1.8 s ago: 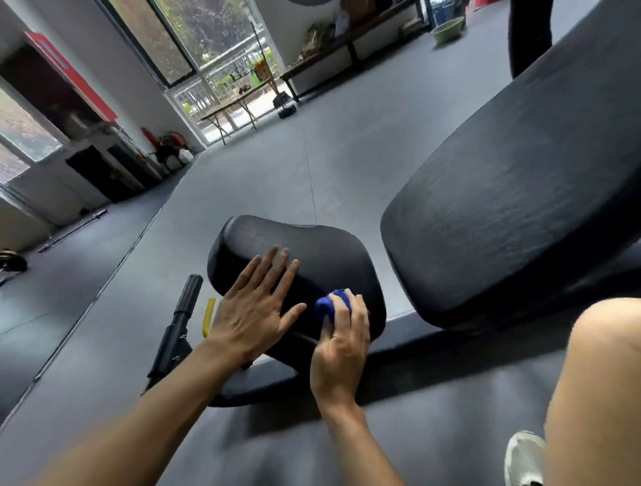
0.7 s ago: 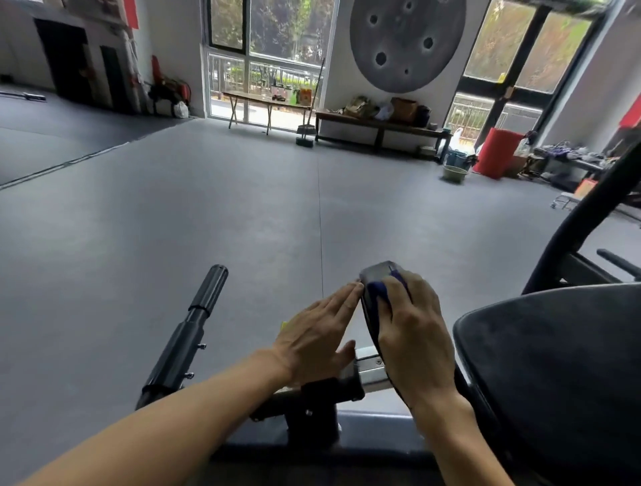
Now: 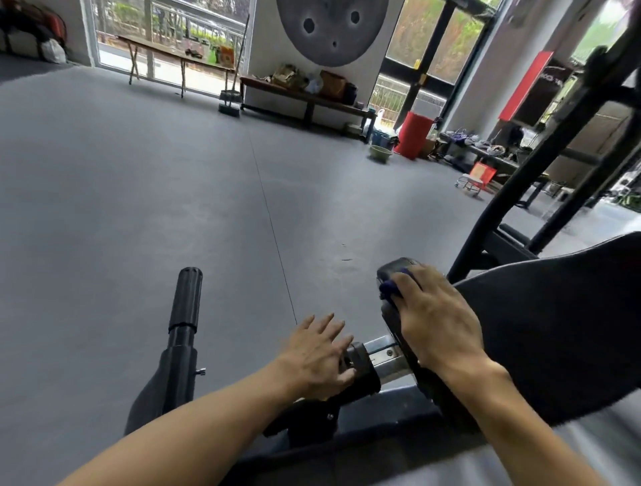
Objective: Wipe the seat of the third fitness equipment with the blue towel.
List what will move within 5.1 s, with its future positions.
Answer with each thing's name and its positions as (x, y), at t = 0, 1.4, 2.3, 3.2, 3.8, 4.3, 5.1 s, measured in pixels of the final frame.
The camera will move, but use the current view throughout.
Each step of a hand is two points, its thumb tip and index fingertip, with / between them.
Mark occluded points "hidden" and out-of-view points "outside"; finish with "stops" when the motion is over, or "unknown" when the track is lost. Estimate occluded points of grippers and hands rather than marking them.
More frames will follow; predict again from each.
blue towel: (397, 285) (349, 381) (354, 284) outside outside outside outside
left hand: (354, 366)/(350, 328) (345, 414)/(359, 328) (345, 291)/(343, 280) outside outside outside outside
right hand: (394, 296)/(396, 282) (350, 415)/(360, 355) (351, 294)/(357, 270) outside outside outside outside

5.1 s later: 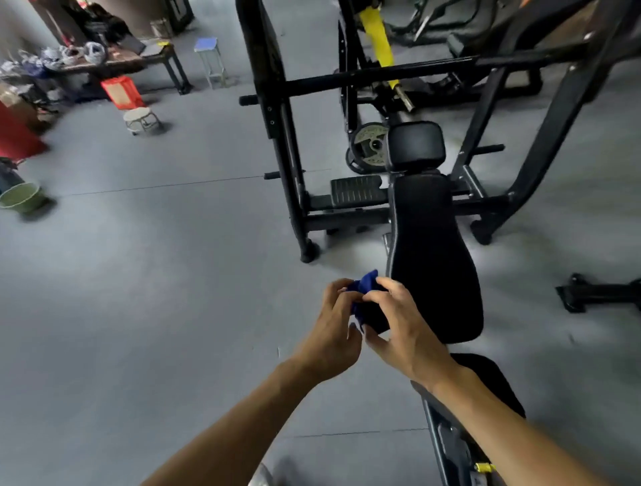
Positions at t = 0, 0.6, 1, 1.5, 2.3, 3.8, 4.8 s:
blue towel: (367, 297) (427, 332) (426, 381) (481, 435) (442, 407) (417, 383) (418, 380)
left hand: (352, 325)/(363, 299) (382, 321)/(423, 318) (409, 343)/(443, 352) (448, 395)/(473, 407) (440, 390)/(458, 396) (418, 369)/(432, 377) (407, 349)/(418, 365)
right hand: (363, 328)/(364, 295) (414, 343)/(430, 325) (408, 386)/(428, 377) (473, 435)/(493, 443) (434, 393)/(447, 407) (411, 372)/(421, 386) (410, 370)/(420, 380)

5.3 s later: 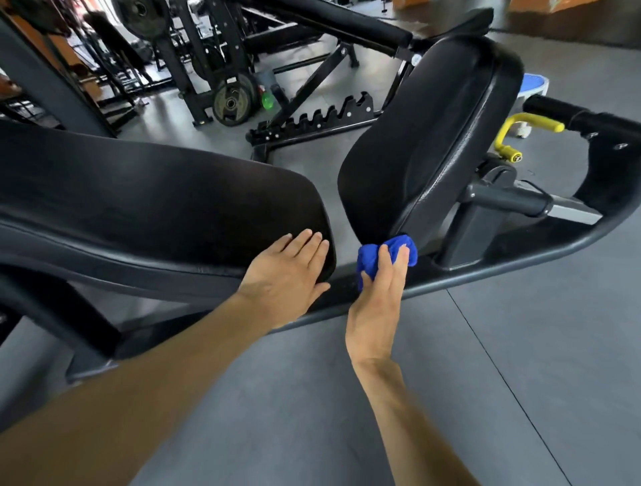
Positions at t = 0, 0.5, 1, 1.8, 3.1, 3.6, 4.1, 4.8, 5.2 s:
blue towel: (386, 258) (279, 282) (224, 266) (203, 266) outside outside outside outside outside
left hand: (329, 277)/(327, 234) (246, 297)/(241, 240) (205, 288)/(166, 235) (78, 279)/(20, 219) outside outside outside outside outside
right hand: (368, 290)/(384, 248) (280, 330)/(262, 282) (221, 291)/(201, 266) (233, 290)/(187, 265) outside outside outside outside outside

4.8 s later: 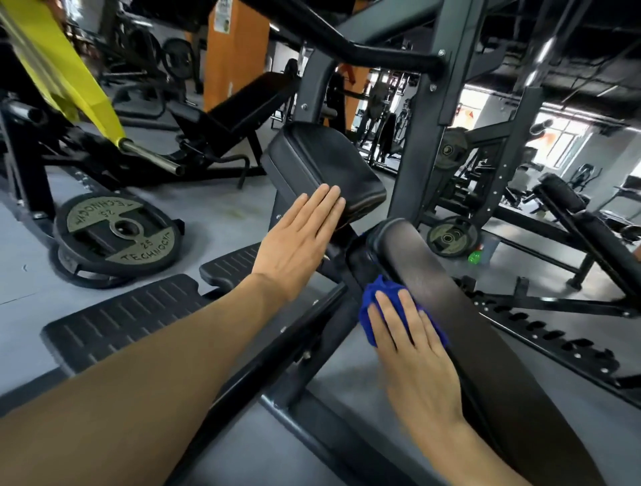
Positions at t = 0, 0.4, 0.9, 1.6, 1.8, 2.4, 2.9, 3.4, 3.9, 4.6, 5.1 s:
blue towel: (394, 311) (359, 260) (306, 179) (287, 155) (302, 185) (302, 176) (346, 252) (438, 262) outside hidden hidden
left hand: (306, 240)/(338, 194) (286, 235)/(323, 190) (270, 231)/(267, 165) (247, 225)/(252, 158) (253, 224)/(261, 161) (266, 237)/(274, 168) (331, 286)/(315, 226) (398, 280)/(414, 249) outside unknown
right hand: (397, 352)/(385, 300) (358, 285)/(352, 250) (286, 204)/(279, 158) (275, 182)/(274, 151) (292, 209)/(288, 173) (290, 208)/(284, 167) (373, 266)/(348, 230) (449, 254)/(445, 216) outside unknown

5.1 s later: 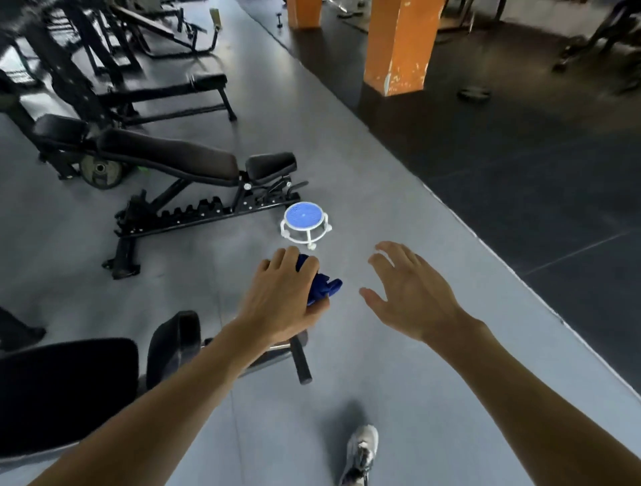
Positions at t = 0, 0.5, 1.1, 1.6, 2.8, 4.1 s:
blue towel: (316, 283) (446, 144) (391, 72) (331, 31) (178, 24) (134, 132)
left hand: (319, 297)/(305, 279) (452, 147)/(436, 146) (398, 74)/(386, 74) (336, 33)/(328, 31) (182, 23)/(175, 25) (136, 134)/(130, 135)
right hand: (364, 293)/(375, 265) (488, 149)/(482, 140) (412, 67)/(406, 64) (344, 24)/(338, 22) (185, 25)/(180, 24) (136, 129)/(137, 130)

